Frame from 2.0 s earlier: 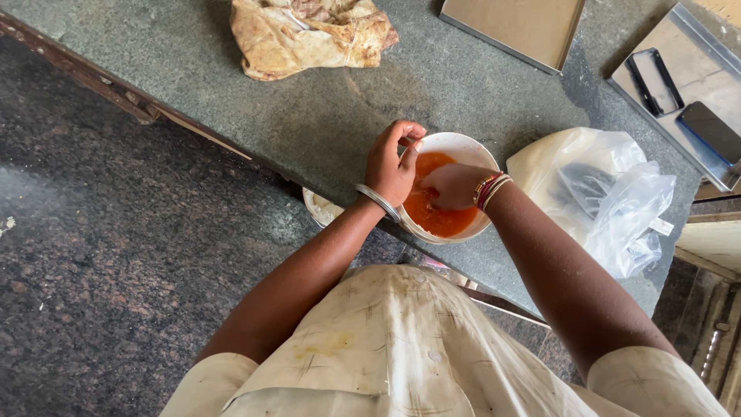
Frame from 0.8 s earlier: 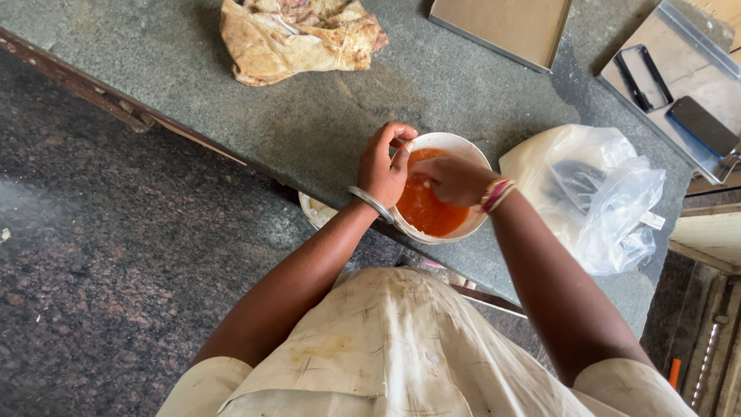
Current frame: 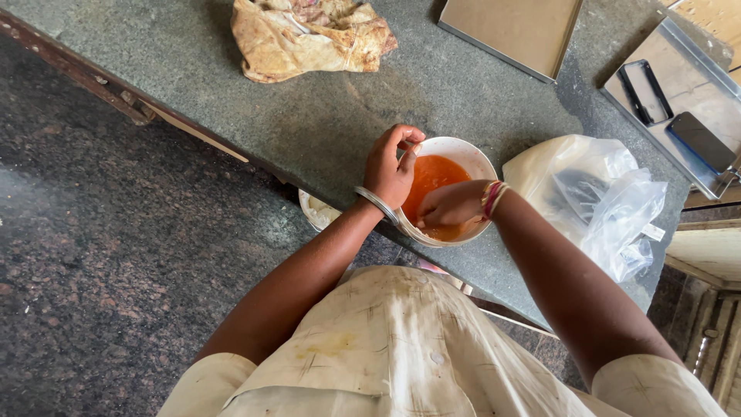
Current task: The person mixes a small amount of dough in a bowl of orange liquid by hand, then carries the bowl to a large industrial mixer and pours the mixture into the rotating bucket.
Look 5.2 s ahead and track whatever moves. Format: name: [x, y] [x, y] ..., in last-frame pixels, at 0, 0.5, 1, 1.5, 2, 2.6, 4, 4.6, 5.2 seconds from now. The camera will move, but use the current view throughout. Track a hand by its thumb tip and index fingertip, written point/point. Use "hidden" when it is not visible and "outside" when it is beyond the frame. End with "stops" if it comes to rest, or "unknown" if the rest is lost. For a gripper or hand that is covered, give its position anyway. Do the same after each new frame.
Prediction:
right hand: [420, 226]/[426, 231] [457, 199]/[440, 184] [451, 192]/[430, 178] [440, 224]/[437, 217] [424, 208]/[414, 194] [420, 206]/[406, 196] [419, 201]/[410, 197] [421, 205]/[412, 201] [420, 208]/[409, 203]

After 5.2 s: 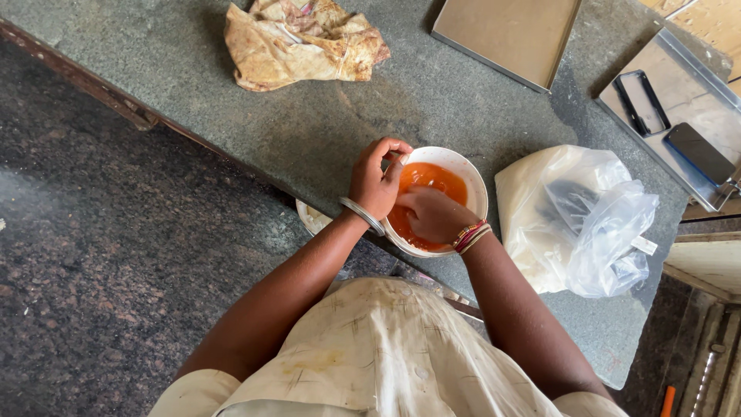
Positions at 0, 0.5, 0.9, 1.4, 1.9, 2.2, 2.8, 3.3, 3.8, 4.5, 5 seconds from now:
right hand: [408, 217]/[398, 212] [410, 222]/[397, 221] [417, 229]/[418, 229] [416, 230]/[415, 220] [406, 230]/[402, 229] [410, 216]/[393, 213] [416, 201]/[401, 184] [417, 237]/[396, 227] [419, 226]/[410, 224] [422, 206]/[408, 190] [411, 231]/[405, 233]

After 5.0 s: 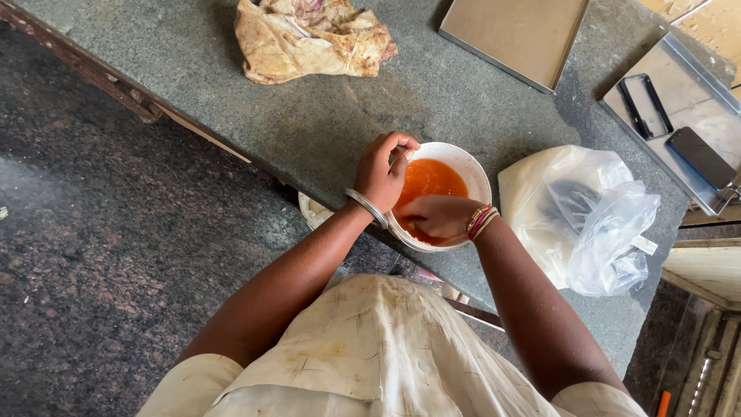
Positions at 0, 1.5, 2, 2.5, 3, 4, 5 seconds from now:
right hand: [414, 226]/[407, 228] [412, 228]/[408, 222] [416, 220]/[415, 221] [420, 208]/[421, 206] [417, 206]/[413, 192] [421, 217]/[418, 217] [412, 223]/[392, 218]

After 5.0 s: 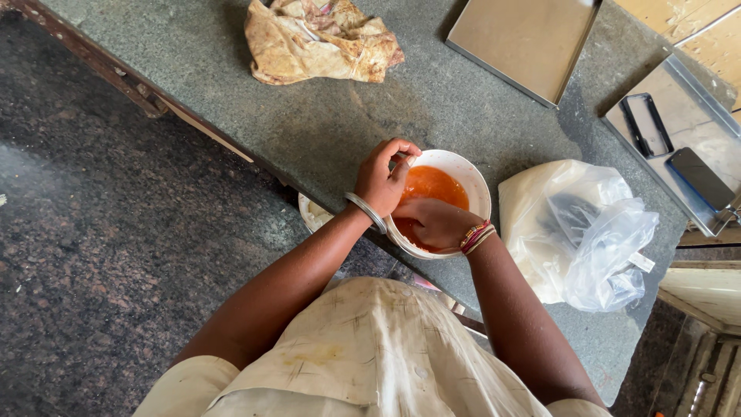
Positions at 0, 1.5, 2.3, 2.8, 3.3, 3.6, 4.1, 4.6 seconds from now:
right hand: [411, 229]/[392, 223] [409, 220]/[402, 214] [404, 230]/[393, 216] [421, 241]/[423, 241] [436, 221]/[431, 211] [414, 237]/[405, 233] [430, 240]/[424, 236] [444, 207]/[434, 211]

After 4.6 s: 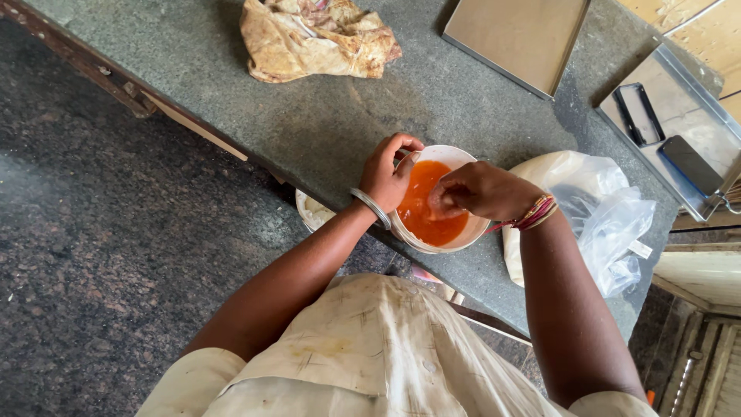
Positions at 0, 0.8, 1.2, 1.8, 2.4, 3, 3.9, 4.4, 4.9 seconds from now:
white plastic bowl: [440, 198] [434, 208] [314, 277] outside outside outside hidden outside outside
left hand: [416, 156]/[418, 147] [397, 205]/[391, 207] [280, 306]/[271, 312] outside outside outside unknown
right hand: [450, 202]/[441, 206] [466, 194]/[456, 191] [335, 308]/[283, 309] outside outside outside unknown

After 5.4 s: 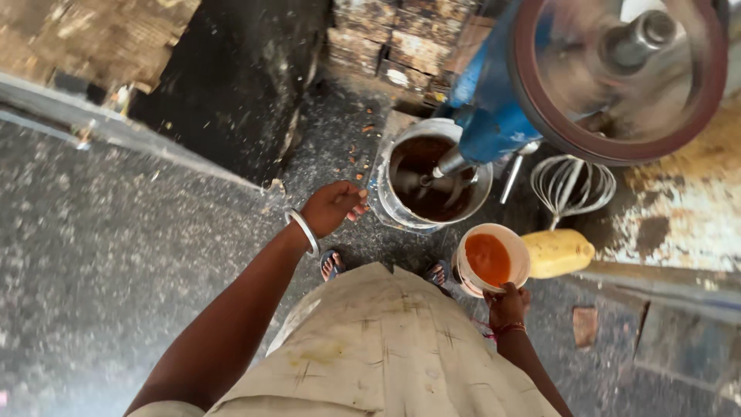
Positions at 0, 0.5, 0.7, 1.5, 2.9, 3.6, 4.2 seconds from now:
white plastic bowl: [491, 261] [461, 238] [456, 217] [563, 290] [601, 241] [584, 258] [583, 251]
left hand: [363, 194]/[362, 204] [354, 209]/[354, 217] [331, 220]/[334, 229] [453, 233]/[449, 241] [485, 243]/[480, 250] [446, 225]/[446, 231] [450, 230]/[448, 236]
right hand: [505, 279]/[511, 280] [472, 234]/[482, 237] [466, 216]/[475, 217] [588, 313]/[600, 313] [645, 271]/[654, 238] [631, 273]/[629, 241] [628, 271]/[632, 239]

